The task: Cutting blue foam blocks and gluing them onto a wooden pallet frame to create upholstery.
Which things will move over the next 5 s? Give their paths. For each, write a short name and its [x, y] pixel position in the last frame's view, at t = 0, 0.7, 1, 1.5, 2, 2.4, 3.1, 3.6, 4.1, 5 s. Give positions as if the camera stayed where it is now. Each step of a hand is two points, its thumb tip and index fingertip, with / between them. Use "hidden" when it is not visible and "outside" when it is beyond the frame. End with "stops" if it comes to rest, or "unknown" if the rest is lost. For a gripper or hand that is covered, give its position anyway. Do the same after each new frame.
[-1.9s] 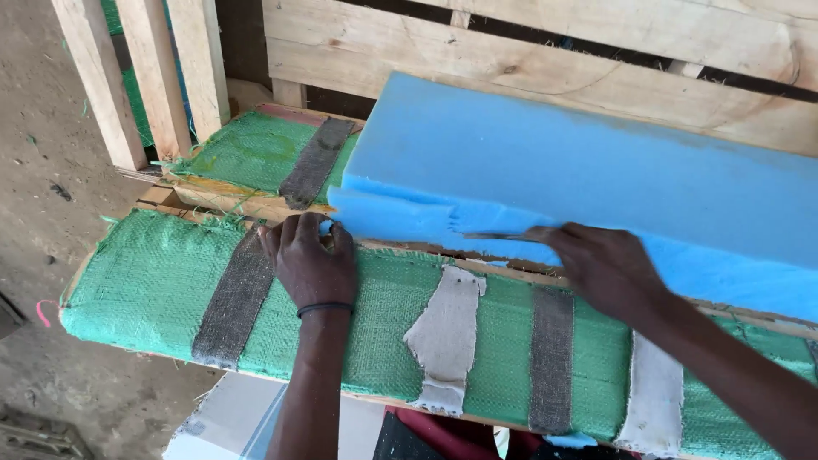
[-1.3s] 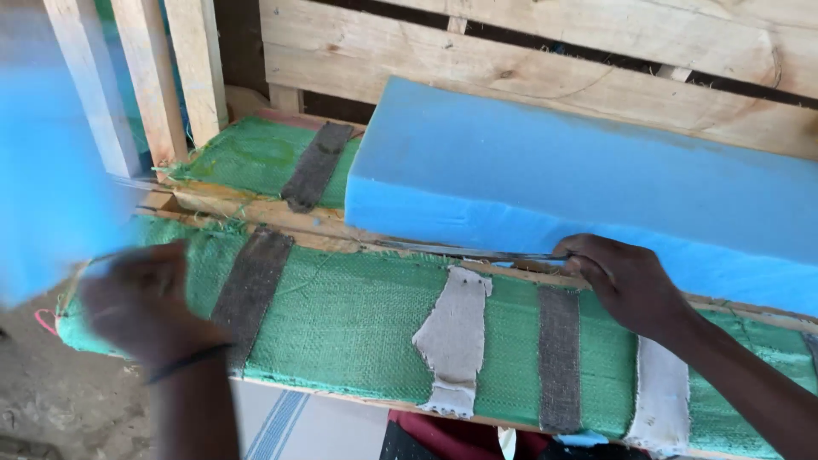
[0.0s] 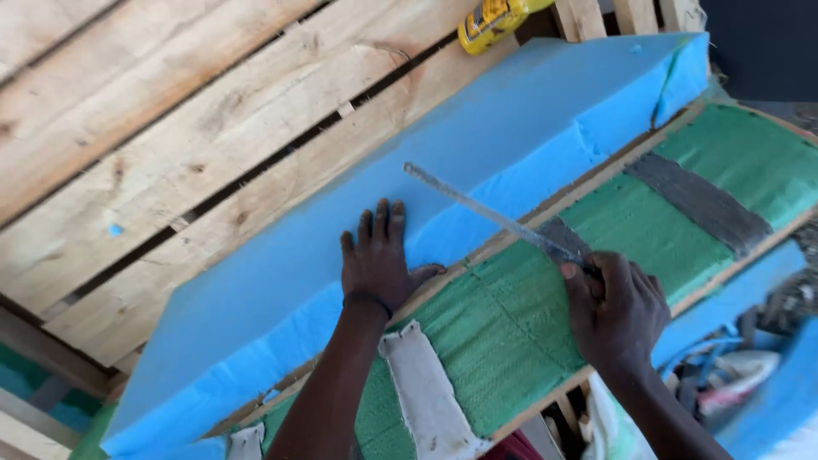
long thin metal blade: [492, 215] [504, 230] [484, 238] [463, 288] [435, 282] [414, 305] [385, 328] [360, 354] [327, 356] [271, 392]
long jagged blue foam strip: hidden hidden [342, 284] [441, 207] [444, 212] [403, 241] [398, 221] [388, 211] [374, 252] [357, 262]
left hand: [439, 273]/[399, 202] [466, 218]/[453, 200] [456, 209]/[449, 204] [443, 199]/[446, 198] [440, 194]/[448, 193] [421, 234]/[405, 218] [385, 227]/[380, 230] [377, 217]/[373, 221] [316, 276]/[298, 253] [263, 317]/[270, 313]
right hand: [559, 270]/[585, 269] [570, 299]/[560, 260] [519, 317]/[506, 276] [487, 379]/[470, 341] [435, 357]/[429, 321] [420, 382]/[411, 335] [400, 406]/[395, 360] [380, 431]/[371, 388] [344, 424]/[333, 381] [287, 436]/[274, 396]

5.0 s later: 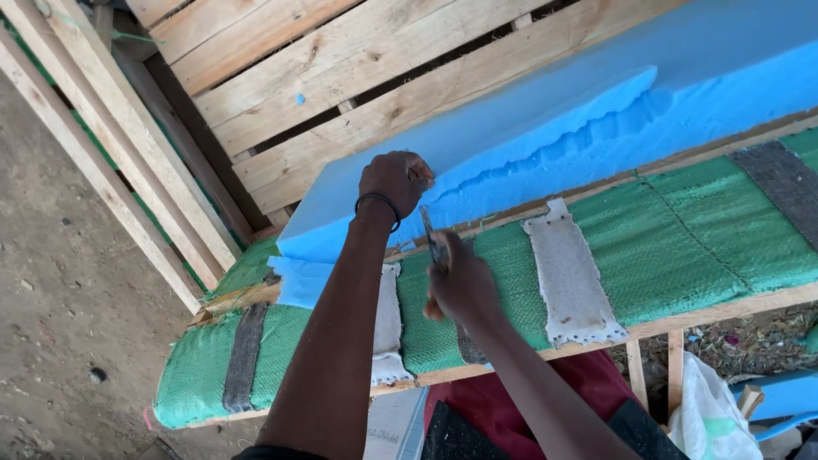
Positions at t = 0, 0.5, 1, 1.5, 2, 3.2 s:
long thin metal blade: [428, 230] [404, 245] [392, 257] [372, 268] [353, 277] [325, 290]
long jagged blue foam strip: [524, 147] [516, 145] [513, 145] [489, 145] [477, 147] [461, 158]
left hand: [424, 176]/[429, 176] [410, 184]/[408, 172] [385, 196]/[388, 195] [384, 192]/[384, 192] [330, 228]/[327, 221] [304, 233]/[304, 232]
right hand: [435, 267]/[427, 236] [414, 284]/[409, 251] [409, 310]/[407, 273] [395, 323]/[390, 285] [374, 320]/[367, 288] [352, 318]/[342, 288]

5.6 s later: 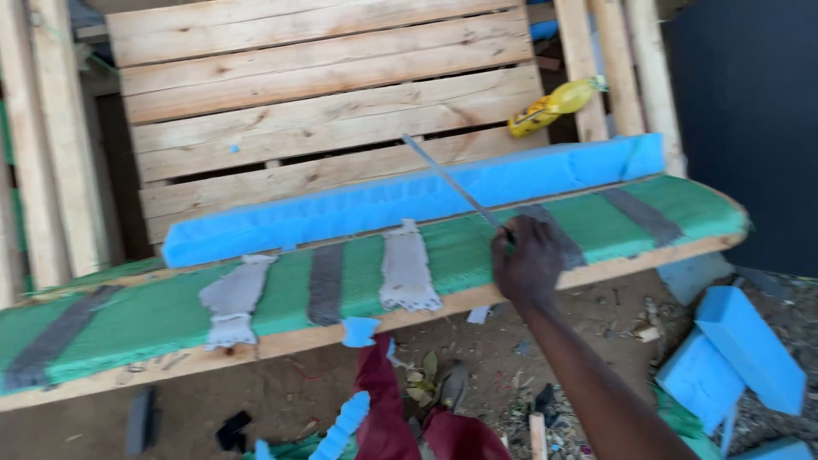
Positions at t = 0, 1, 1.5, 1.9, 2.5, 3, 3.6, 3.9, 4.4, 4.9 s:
long thin metal blade: [454, 185] [450, 192] [466, 181] [675, 52] [636, 96] [636, 93] [694, 125] [705, 150] [725, 154] [725, 152]
right hand: [504, 234]/[509, 235] [506, 226]/[508, 235] [523, 227]/[516, 223] [737, 102]/[699, 116] [669, 139]/[664, 127] [662, 140]/[659, 128] [743, 171]/[720, 163] [756, 187]/[727, 178] [764, 180]/[730, 174] [766, 182]/[730, 173]

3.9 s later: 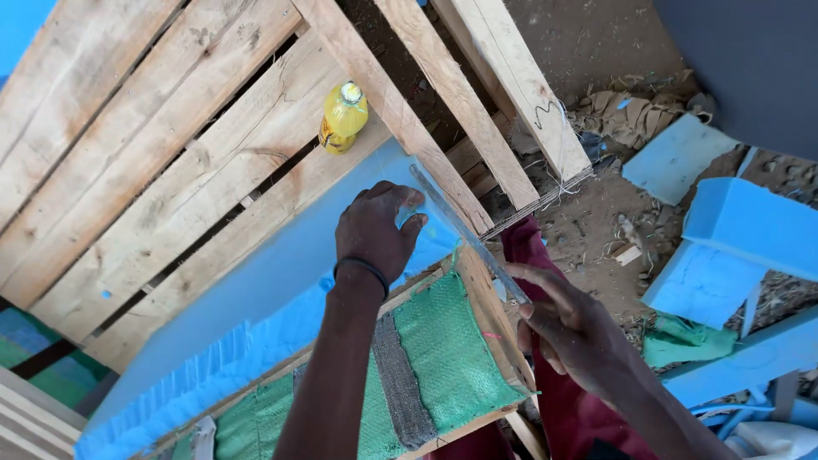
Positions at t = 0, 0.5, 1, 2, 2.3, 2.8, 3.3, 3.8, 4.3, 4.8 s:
long thin metal blade: [467, 233] [474, 261] [463, 273] [416, 251] [398, 274] [393, 283] [391, 322] [385, 312] [374, 306] [366, 320]
shorter jagged blue foam strip: hidden [423, 210] [422, 205] [411, 218] [407, 219] [410, 216] [392, 206] [368, 204] [384, 204] [355, 199]
left hand: [423, 218]/[419, 198] [421, 210]/[421, 210] [412, 202]/[416, 203] [388, 228]/[391, 225] [388, 224]/[392, 223] [386, 221]/[389, 218] [374, 217]/[375, 220] [351, 224]/[361, 216] [365, 236]/[362, 239] [346, 232]/[346, 235]
right hand: [528, 305]/[509, 267] [512, 328]/[493, 285] [503, 347]/[477, 306] [440, 311]/[424, 269] [426, 356]/[413, 309] [405, 379]/[398, 333] [400, 394]/[394, 345] [416, 395]/[403, 344] [402, 392]/[392, 340] [398, 398]/[385, 348]

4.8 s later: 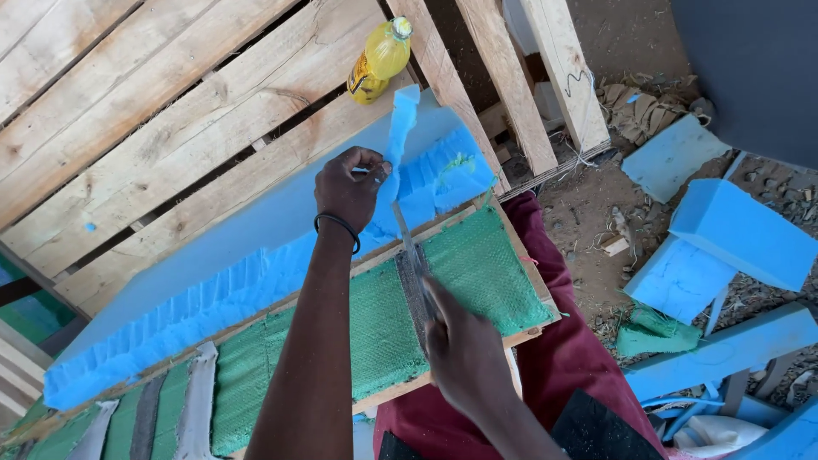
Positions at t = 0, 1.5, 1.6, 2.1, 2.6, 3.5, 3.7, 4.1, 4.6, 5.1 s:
long thin metal blade: [408, 243] [366, 244] [363, 245] [358, 287] [337, 301] [314, 295] [303, 286] [294, 303] [287, 313] [328, 199]
shorter jagged blue foam strip: [400, 132] [421, 173] [421, 171] [414, 150] [410, 148] [403, 168] [408, 167] [409, 163] [392, 166] [262, 93]
left hand: [387, 164]/[385, 168] [347, 211]/[354, 210] [342, 211]/[354, 212] [340, 207]/[345, 203] [339, 199]/[343, 193] [288, 250]/[289, 238] [281, 244]/[287, 238] [282, 242]/[286, 238] [260, 239]/[262, 237] [153, 173]/[109, 174]
right hand: [434, 317]/[423, 272] [393, 310]/[385, 271] [390, 313]/[381, 272] [382, 343]/[368, 300] [370, 363]/[355, 319] [343, 358]/[329, 317] [330, 344]/[319, 307] [319, 359]/[307, 322] [326, 375]/[314, 334] [407, 287]/[399, 252]

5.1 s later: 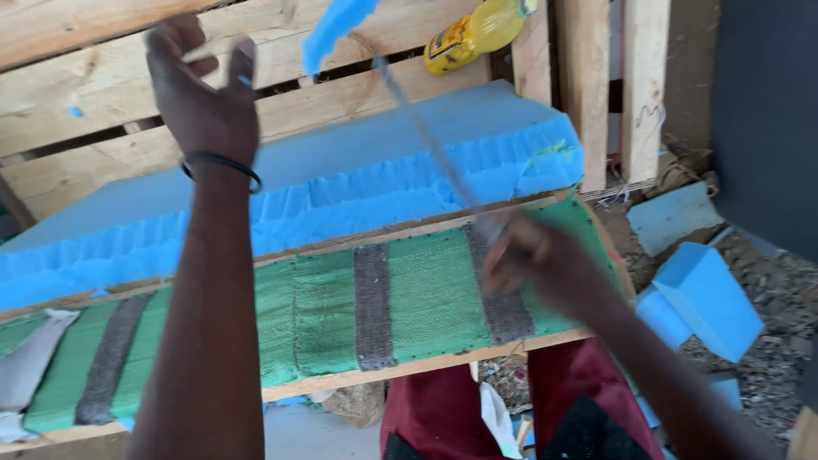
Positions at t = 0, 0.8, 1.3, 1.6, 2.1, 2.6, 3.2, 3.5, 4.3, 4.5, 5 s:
long thin metal blade: [432, 143] [511, 79] [530, 64] [607, 86] [541, 224] [531, 205] [545, 168] [552, 206] [553, 207] [558, 208] [540, 193]
shorter jagged blue foam strip: [337, 26] outside stops
small blue foam corner offcut: hidden hidden hidden hidden [533, 153] [533, 153] [533, 153] [533, 153] [533, 153] [536, 167] [671, 89]
left hand: [253, 51]/[207, 32] [521, 181]/[496, 175] [526, 181]/[500, 165] [537, 194]/[515, 155] [556, 187]/[537, 126] [560, 179]/[539, 125] [548, 176]/[533, 128] [553, 178]/[542, 128] [576, 184]/[585, 123] [559, 176]/[572, 157] [659, 119]/[708, 51]
right hand: [495, 256]/[484, 220] [532, 167]/[551, 135] [540, 177]/[556, 136] [643, 171]/[632, 158] [586, 307]/[582, 270] [568, 301]/[568, 257] [575, 250]/[571, 225] [584, 275]/[576, 250] [580, 261]/[572, 240] [582, 260]/[573, 240] [566, 260]/[567, 228]

